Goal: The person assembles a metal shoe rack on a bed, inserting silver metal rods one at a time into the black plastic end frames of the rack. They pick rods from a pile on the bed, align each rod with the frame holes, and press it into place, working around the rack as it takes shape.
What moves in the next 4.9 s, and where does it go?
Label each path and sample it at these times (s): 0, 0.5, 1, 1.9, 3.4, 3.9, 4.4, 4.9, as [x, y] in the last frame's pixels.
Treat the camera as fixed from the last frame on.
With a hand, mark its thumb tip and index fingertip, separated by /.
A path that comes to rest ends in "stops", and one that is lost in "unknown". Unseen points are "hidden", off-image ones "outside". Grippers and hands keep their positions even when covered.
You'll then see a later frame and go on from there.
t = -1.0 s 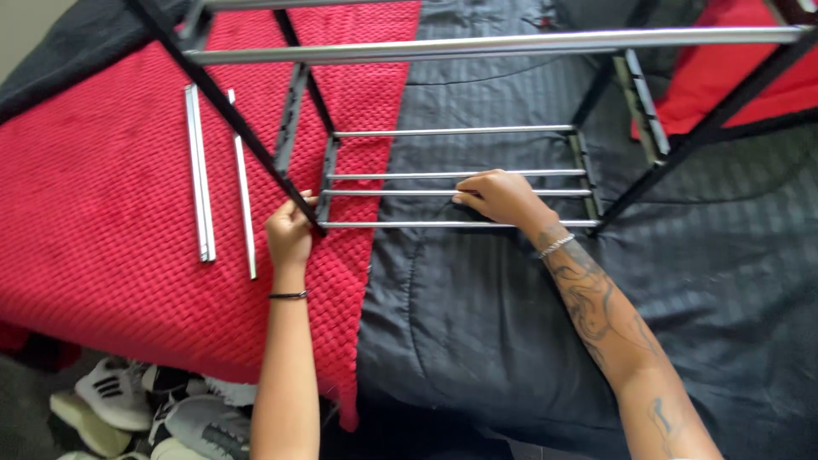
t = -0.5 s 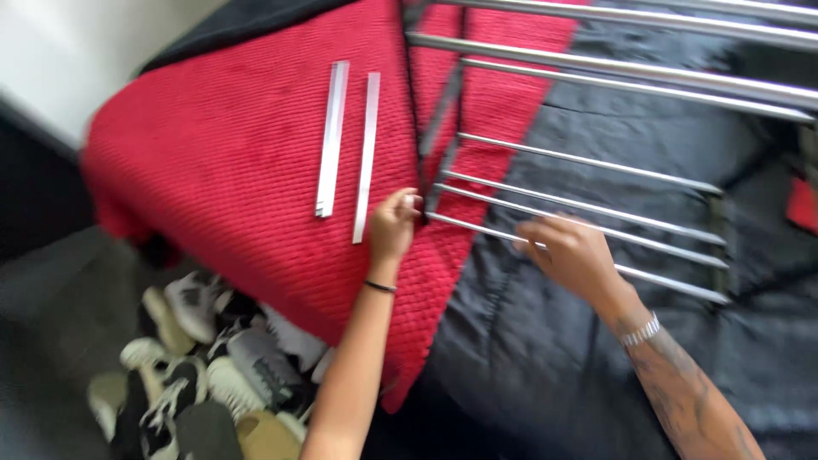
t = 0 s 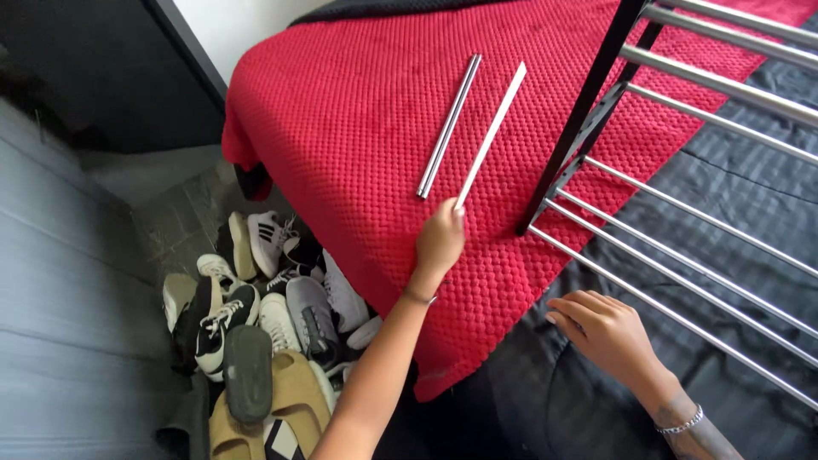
silver metal rod: [489, 137] [543, 300] [683, 259] [735, 253] [679, 248] [672, 239] [654, 239] [654, 239]
left hand: [459, 213]/[458, 203] [560, 438]/[570, 449] [470, 245]/[483, 245] [554, 178]/[563, 161] [521, 177]/[530, 161] [518, 166]/[528, 150] [518, 171]/[527, 157] [527, 166]/[537, 152]
right hand: [551, 319]/[553, 309] [535, 316]/[524, 275] [713, 266]/[709, 249] [696, 243]/[698, 236] [668, 236]/[662, 244] [663, 237]/[666, 227] outside outside/[808, 331]

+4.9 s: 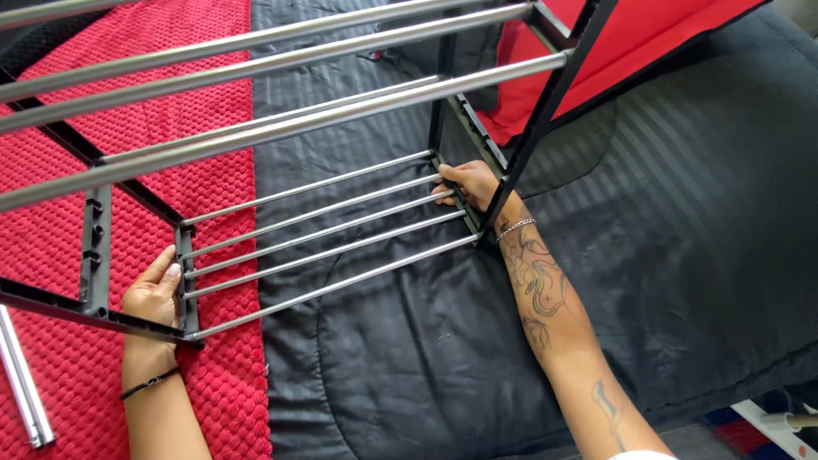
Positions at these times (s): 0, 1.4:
left hand: [176, 270]/[172, 250] [411, 198]/[412, 181]
right hand: [444, 168]/[439, 184] [441, 161]/[426, 171]

